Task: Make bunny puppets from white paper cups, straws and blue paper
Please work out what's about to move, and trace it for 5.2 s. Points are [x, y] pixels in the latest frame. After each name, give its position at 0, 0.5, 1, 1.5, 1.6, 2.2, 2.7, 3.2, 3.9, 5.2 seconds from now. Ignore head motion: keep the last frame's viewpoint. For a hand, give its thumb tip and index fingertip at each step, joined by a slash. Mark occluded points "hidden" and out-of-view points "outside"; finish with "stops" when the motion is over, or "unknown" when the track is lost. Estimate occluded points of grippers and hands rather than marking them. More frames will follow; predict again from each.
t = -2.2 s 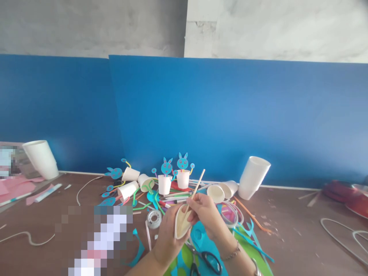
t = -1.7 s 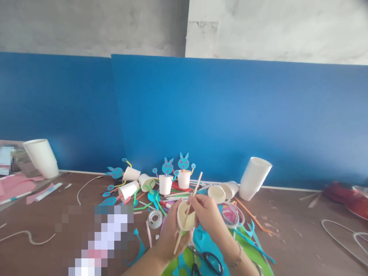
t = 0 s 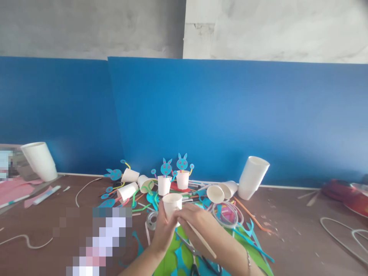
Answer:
white paper cup: [173, 206] [173, 209] [176, 211] [175, 209] [176, 210] [171, 206] [169, 204] [169, 204] [168, 203] [168, 199]
pale cream straw: [195, 232] [204, 234] [214, 233] [207, 227] [207, 228] [201, 234] [196, 239] [196, 237] [199, 232] [201, 221]
left hand: [179, 209]/[173, 198] [175, 206]/[174, 199] [178, 210]/[178, 202] [180, 209]/[174, 197] [178, 208]/[175, 199] [176, 208]/[170, 195] [175, 208]/[170, 197] [175, 208]/[169, 196] [173, 206]/[167, 196] [173, 204]/[166, 192]
right hand: [181, 218]/[175, 226] [188, 220]/[173, 222] [194, 219]/[181, 227] [189, 213]/[187, 217] [189, 213]/[187, 219] [185, 214]/[182, 221] [182, 217]/[179, 224] [183, 216]/[178, 223] [182, 212]/[178, 219] [181, 207]/[179, 212]

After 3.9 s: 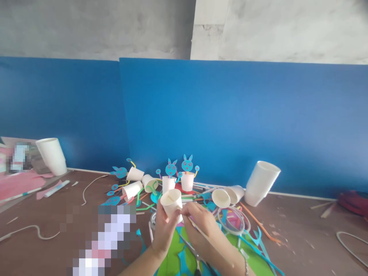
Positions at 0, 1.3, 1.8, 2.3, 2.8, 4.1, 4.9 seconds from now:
pale cream straw: [204, 236] [206, 226] [202, 236] [196, 235] [203, 223] [195, 213] [193, 214]
right hand: [187, 215]/[182, 221] [186, 209]/[184, 214] [184, 214]/[180, 217] [183, 212]/[179, 216] [184, 209]/[182, 213] [204, 221]/[217, 240] [201, 224]/[194, 228]

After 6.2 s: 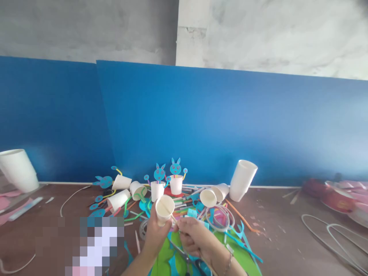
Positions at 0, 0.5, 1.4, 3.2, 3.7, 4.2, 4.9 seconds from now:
white paper cup: [164, 209] [167, 212] [167, 212] hidden hidden [175, 219] [175, 218]
pale cream straw: [177, 222] [184, 241] [228, 251] stops
black-handled scissors: [189, 261] [189, 261] [184, 255] [180, 233] [179, 228] [179, 228] [178, 225]
left hand: [168, 218]/[161, 200] [170, 222]/[168, 203] [175, 218]/[170, 205] unknown
right hand: [178, 222]/[175, 233] [179, 229]/[175, 240] [191, 260]/[181, 252] [191, 226]/[177, 215] [186, 226]/[173, 221] stops

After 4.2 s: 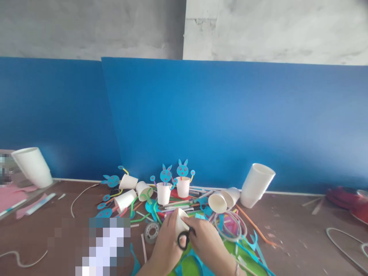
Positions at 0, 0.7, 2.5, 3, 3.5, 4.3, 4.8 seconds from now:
white paper cup: [182, 223] [181, 222] [171, 214] [177, 217] [182, 222] stops
pale cream straw: [240, 264] [240, 264] hidden [213, 227] [201, 244] [196, 242] [196, 233]
black-handled scissors: [186, 235] [186, 233] [195, 263] stops
left hand: [179, 236]/[179, 210] [177, 235]/[177, 209] [175, 221]/[166, 206] [181, 224]/[175, 206] [185, 233]/[180, 210] [178, 235]/[175, 210] [182, 232]/[180, 215]
right hand: [193, 233]/[180, 226] [192, 233]/[178, 226] [214, 238]/[206, 234] [207, 218]/[204, 226] [195, 236]/[196, 251] [191, 237]/[194, 248] [197, 236]/[209, 253]

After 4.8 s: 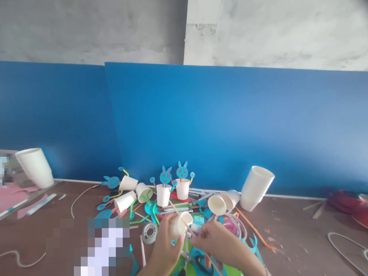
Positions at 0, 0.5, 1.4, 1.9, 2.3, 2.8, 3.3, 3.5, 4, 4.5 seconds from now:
white paper cup: [182, 225] [192, 237] [198, 246] [197, 250] stops
pale cream straw: [194, 236] [194, 238] [223, 223] [218, 228] [216, 233] [216, 234] [216, 233] [217, 233] [216, 231] [213, 235]
left hand: [181, 234]/[179, 217] [195, 254]/[190, 226] [200, 273]/[195, 230] [192, 259]/[197, 232] [194, 259]/[194, 234] [188, 257]/[194, 231] [187, 257]/[195, 229] [188, 255]/[194, 230] [185, 253]/[191, 230] [189, 260]/[192, 229]

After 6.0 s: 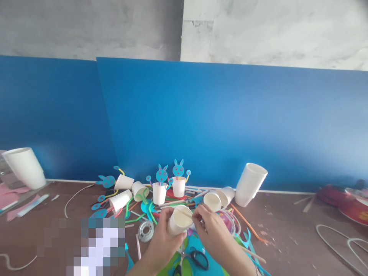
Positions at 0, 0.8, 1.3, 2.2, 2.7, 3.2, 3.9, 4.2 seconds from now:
white paper cup: [180, 220] [180, 220] [185, 226] [201, 259] hidden hidden [204, 267] [201, 261]
pale cream straw: [217, 232] [201, 228] [188, 223] [206, 209] [200, 216] [209, 210] [212, 211] [208, 210]
left hand: [182, 233]/[178, 212] [185, 234]/[178, 213] [188, 240]/[186, 217] [199, 260]/[204, 247] unknown
right hand: [197, 216]/[195, 223] [207, 232]/[199, 231] [201, 232]/[200, 243] [203, 195]/[202, 210] [198, 198]/[197, 212] [211, 199]/[205, 209] [208, 195]/[211, 213] [202, 194]/[206, 211]

